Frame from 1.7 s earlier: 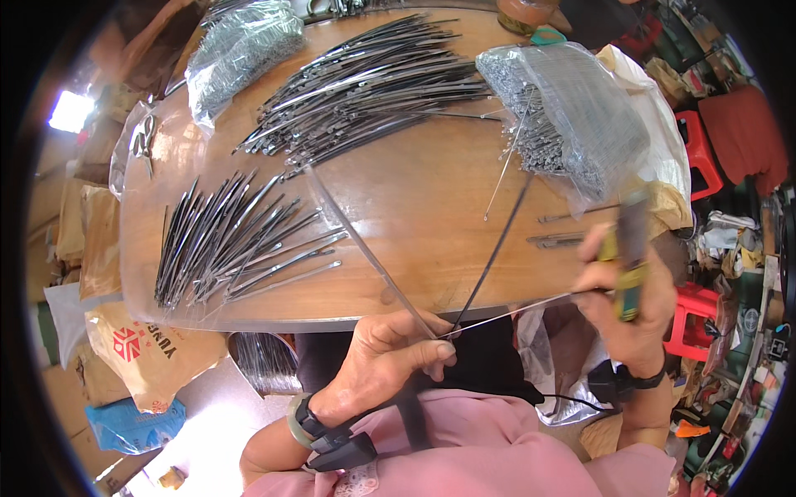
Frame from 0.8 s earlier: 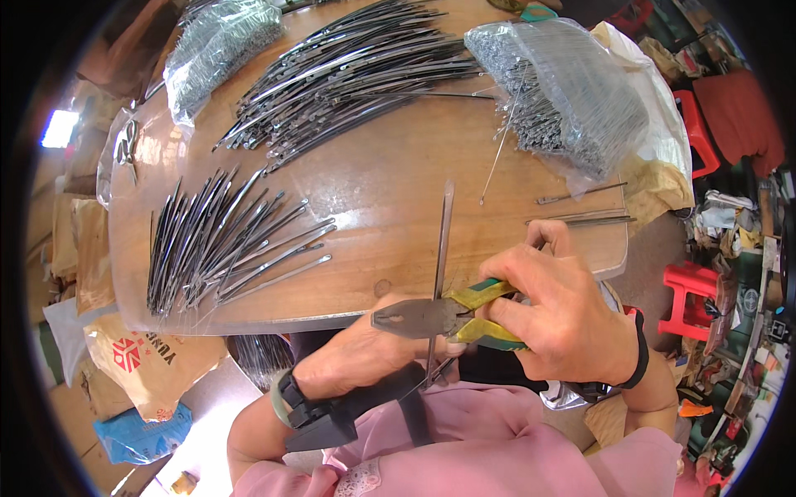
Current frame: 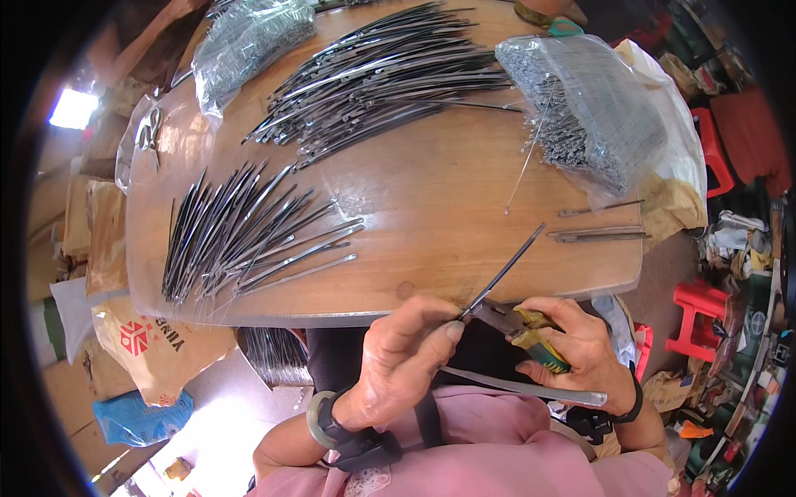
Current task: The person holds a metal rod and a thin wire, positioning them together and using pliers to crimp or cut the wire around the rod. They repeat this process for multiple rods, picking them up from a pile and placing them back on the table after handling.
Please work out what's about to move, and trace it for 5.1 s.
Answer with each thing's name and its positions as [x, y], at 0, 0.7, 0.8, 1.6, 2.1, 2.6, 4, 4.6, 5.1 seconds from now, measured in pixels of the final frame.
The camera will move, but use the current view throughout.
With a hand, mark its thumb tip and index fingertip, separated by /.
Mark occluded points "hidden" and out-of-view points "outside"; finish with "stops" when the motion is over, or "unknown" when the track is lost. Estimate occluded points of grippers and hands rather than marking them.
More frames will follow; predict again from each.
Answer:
yellow and green pliers: [520, 331] [474, 267] [479, 221] [636, 235] [579, 236] [563, 253] [579, 254] [675, 248] [577, 261]
hinged metal rod: [504, 384] [300, 313] [268, 275] hidden hidden hidden hidden hidden hidden
hinged metal rod: hidden hidden hidden hidden hidden hidden [383, 203] [379, 271] [426, 278]
thin silver wire: [522, 169] [522, 169] [528, 149] [542, 293] [514, 283] [509, 289] [469, 339] [530, 314] [507, 323]
left hand: [456, 330]/[463, 317] [306, 307]/[308, 306] [254, 289]/[253, 283] [480, 311]/[515, 282] [473, 304]/[504, 280] [460, 309]/[492, 280] [406, 305]/[412, 297] [459, 343]/[460, 327] [456, 365]/[459, 356]
right hand: [523, 373]/[521, 338] [496, 300]/[499, 272] [517, 240]/[520, 219] [571, 290]/[575, 276] [538, 290]/[541, 280] [532, 300]/[532, 286] [556, 303]/[548, 298] [618, 292]/[623, 280] [571, 299]/[571, 285]

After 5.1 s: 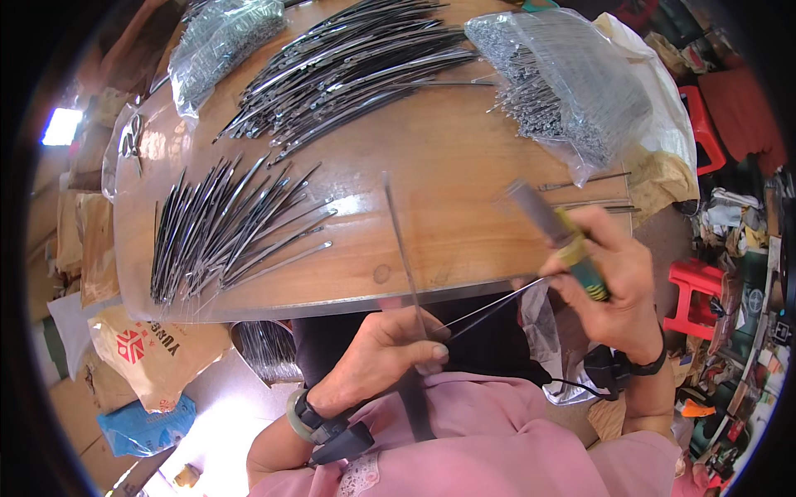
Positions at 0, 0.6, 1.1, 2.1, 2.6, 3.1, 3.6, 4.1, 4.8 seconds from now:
yellow and green pliers: [562, 236] [508, 287] [470, 288] [502, 316] [454, 324] [437, 306] [492, 298] [472, 323] [521, 247]
hinged metal rod: [405, 261] [402, 270] [406, 270] [472, 332] [436, 346] [407, 301] [353, 280] [424, 314] [408, 285]
thin silver wire: [491, 304] [472, 327] [464, 333] hidden hidden hidden hidden hidden hidden
left hand: [443, 350]/[446, 341] [450, 354]/[447, 348] [448, 362]/[452, 351] [427, 319]/[428, 309] [399, 323]/[398, 319] [376, 305]/[375, 302] [395, 318]/[403, 315] [406, 319]/[405, 318] [436, 332]/[452, 338]
right hand: [558, 277]/[557, 262] [537, 302]/[534, 281] [517, 311]/[510, 294] [498, 368]/[496, 328] [476, 361]/[472, 328] [457, 351]/[454, 313] [488, 364]/[481, 334] [480, 374]/[469, 332] [506, 295]/[489, 294]

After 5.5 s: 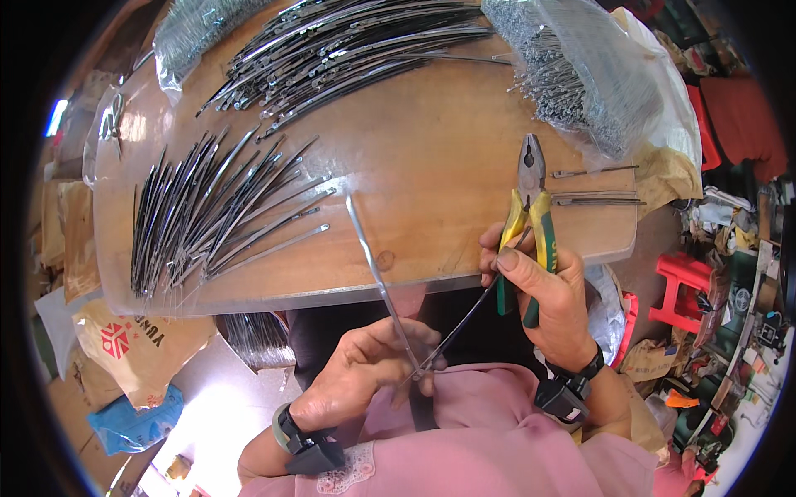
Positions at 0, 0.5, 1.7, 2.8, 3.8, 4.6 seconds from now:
yellow and green pliers: [530, 206] [530, 210] [502, 114] [631, 213] [556, 264] [528, 234]
hinged metal rod: [382, 286] [384, 250] hidden hidden hidden hidden
hinged metal rod: hidden hidden hidden [228, 184] [350, 258] [388, 255]
left hand: [409, 364]/[429, 337] [423, 341]/[419, 331] [264, 193]/[251, 143] [297, 301]/[298, 272] [413, 341]/[418, 330] [429, 351]/[435, 342]
right hand: [503, 259]/[497, 256] [496, 269]/[492, 268] [543, 137]/[547, 121] [600, 258]/[595, 251] [542, 302]/[547, 281] [500, 300]/[508, 278]

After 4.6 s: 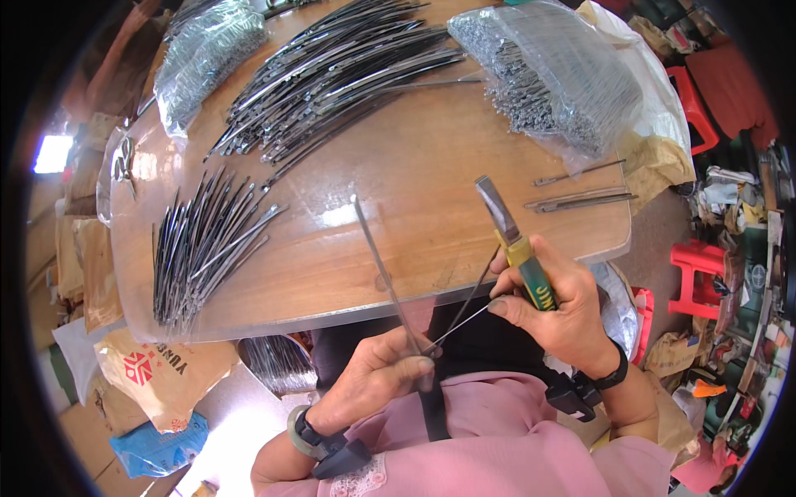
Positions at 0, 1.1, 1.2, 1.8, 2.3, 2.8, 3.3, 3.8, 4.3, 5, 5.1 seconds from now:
yellow and green pliers: [514, 244] [451, 298] [453, 310] [535, 307] [498, 335] [426, 325] [441, 74] [686, 108] [645, 208] [664, 219] [649, 231]
hinged metal rod: [386, 276] [395, 280] [393, 288] [423, 306] [487, 362] [370, 308] hidden hidden hidden hidden hidden
thin silver wire: [460, 326] [448, 344] [432, 366] hidden hidden hidden hidden hidden hidden hidden hidden
thin silver wire: hidden hidden hidden hidden hidden hidden hidden hidden [565, 265] [506, 294] [508, 308]
left hand: [432, 362]/[438, 354] [424, 372]/[436, 359] [418, 364]/[434, 350] [432, 331]/[444, 338] [429, 338]/[439, 335] [365, 325]/[370, 323] [212, 278]/[196, 249] [329, 128]/[332, 103] [302, 277]/[302, 270] [426, 327]/[427, 316] [437, 334]/[436, 323]
right hand: [493, 309]/[497, 288] [493, 315]/[480, 304] [500, 327]/[488, 313] [528, 335]/[537, 315] [506, 377]/[501, 341] [460, 370]/[461, 333] [500, 86]/[491, 75] [600, 132]/[610, 110] [613, 259]/[609, 250] [610, 288]/[606, 264] [579, 302]/[587, 269]

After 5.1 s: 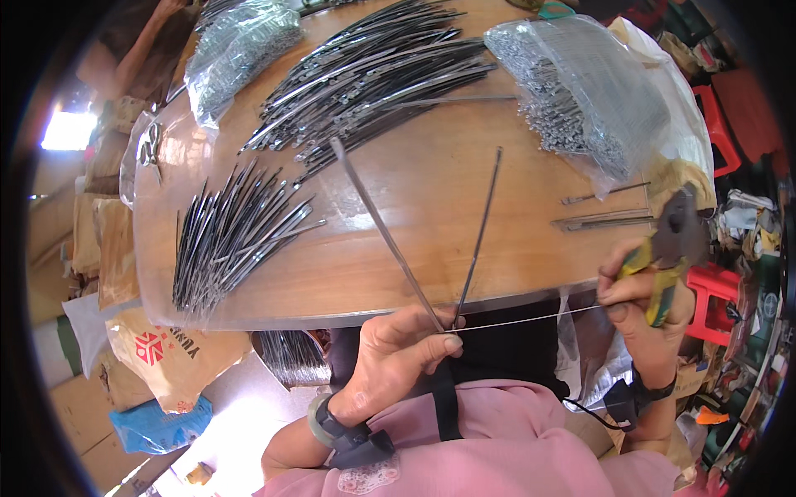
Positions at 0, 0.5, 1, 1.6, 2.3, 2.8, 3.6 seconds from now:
yellow and green pliers: [664, 255] [481, 291] [479, 331] [523, 332] [440, 313] [522, 45] [676, 221]
hinged metal rod: [388, 242] [458, 260] [464, 286] [505, 365] [372, 301] [259, 242] hidden
thin silver wire: [525, 321] [477, 339] hidden hidden hidden hidden hidden
left hand: [454, 340]/[454, 330] [457, 374]/[462, 360] [481, 354]/[481, 340] [458, 334]/[469, 326] [349, 314]/[357, 316] [244, 282]/[233, 260] [293, 192]/[301, 174]
right hand: [593, 319]/[603, 287] [523, 312]/[520, 298] [531, 342]/[519, 327] [526, 374]/[527, 337] [480, 345]/[482, 309] [566, 75]/[543, 49] [657, 265]/[654, 250]

